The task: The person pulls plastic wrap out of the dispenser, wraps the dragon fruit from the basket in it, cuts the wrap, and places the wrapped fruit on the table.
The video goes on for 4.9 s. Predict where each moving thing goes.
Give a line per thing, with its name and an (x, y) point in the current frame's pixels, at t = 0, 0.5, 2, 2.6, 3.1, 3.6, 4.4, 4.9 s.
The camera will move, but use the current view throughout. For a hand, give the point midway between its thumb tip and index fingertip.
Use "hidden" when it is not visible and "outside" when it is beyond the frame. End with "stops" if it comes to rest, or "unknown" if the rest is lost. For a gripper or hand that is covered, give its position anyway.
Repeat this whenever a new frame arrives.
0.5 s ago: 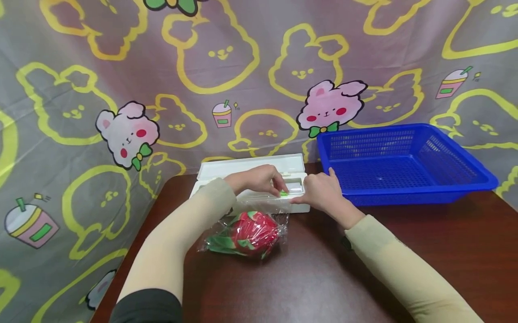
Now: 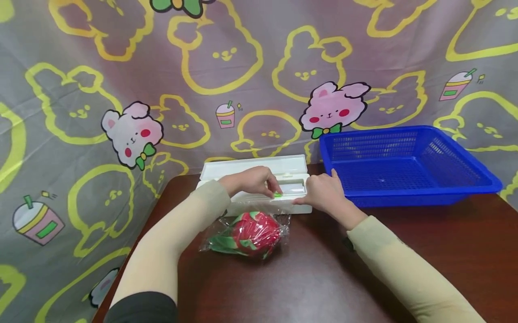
green slide cutter tab: (278, 195) (264, 196) (232, 197) (226, 198) (221, 198) (215, 199) (200, 199) (199, 200)
left hand: (277, 197) (264, 198) (233, 199) (226, 199) (220, 200) (213, 200) (198, 200) (198, 200)

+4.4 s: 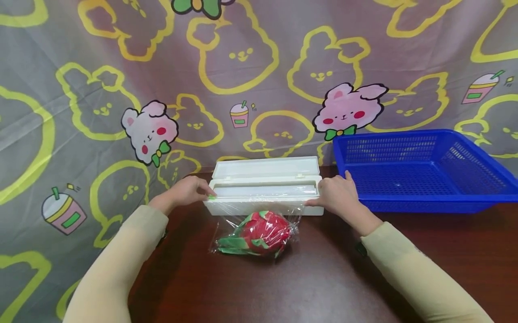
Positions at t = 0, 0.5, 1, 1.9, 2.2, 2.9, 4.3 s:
right hand: (315, 203) (314, 203) (314, 203) (315, 203) (315, 202) (316, 202) (300, 199)

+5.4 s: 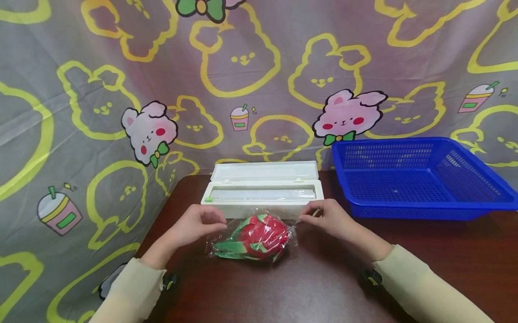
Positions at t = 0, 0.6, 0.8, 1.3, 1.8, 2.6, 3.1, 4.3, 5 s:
left hand: (225, 228) (241, 245) (243, 246) (246, 246) (239, 226) (249, 213) (253, 219) (257, 225) (261, 226)
right hand: (299, 220) (287, 238) (286, 239) (286, 237) (286, 221) (271, 213) (270, 214) (261, 226) (260, 215)

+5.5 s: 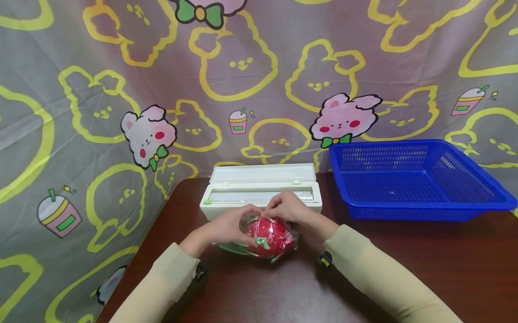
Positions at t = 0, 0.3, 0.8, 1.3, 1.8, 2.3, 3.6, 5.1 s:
left hand: (262, 230) (261, 229) (261, 228) (260, 228) (260, 227) (260, 227) (241, 245) (226, 238)
right hand: (264, 216) (263, 213) (286, 226) (289, 232) (287, 231) (280, 233) (278, 232) (280, 229)

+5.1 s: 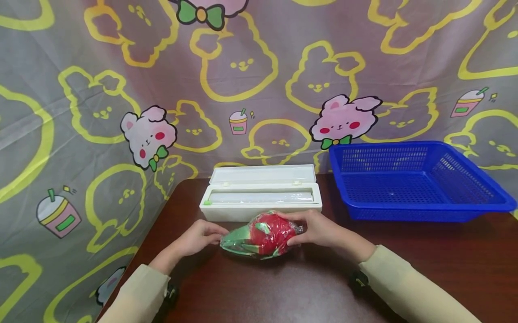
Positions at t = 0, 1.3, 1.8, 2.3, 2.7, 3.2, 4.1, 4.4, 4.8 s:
left hand: (226, 239) (235, 241) (244, 237) stops
right hand: (280, 229) (283, 232) (283, 231) (289, 228) (289, 235) (296, 234) stops

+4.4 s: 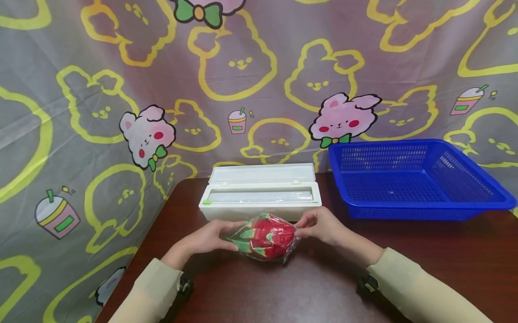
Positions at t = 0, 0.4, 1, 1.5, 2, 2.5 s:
right hand: (296, 233) (296, 232) (292, 229) (287, 227) (288, 225) (282, 226)

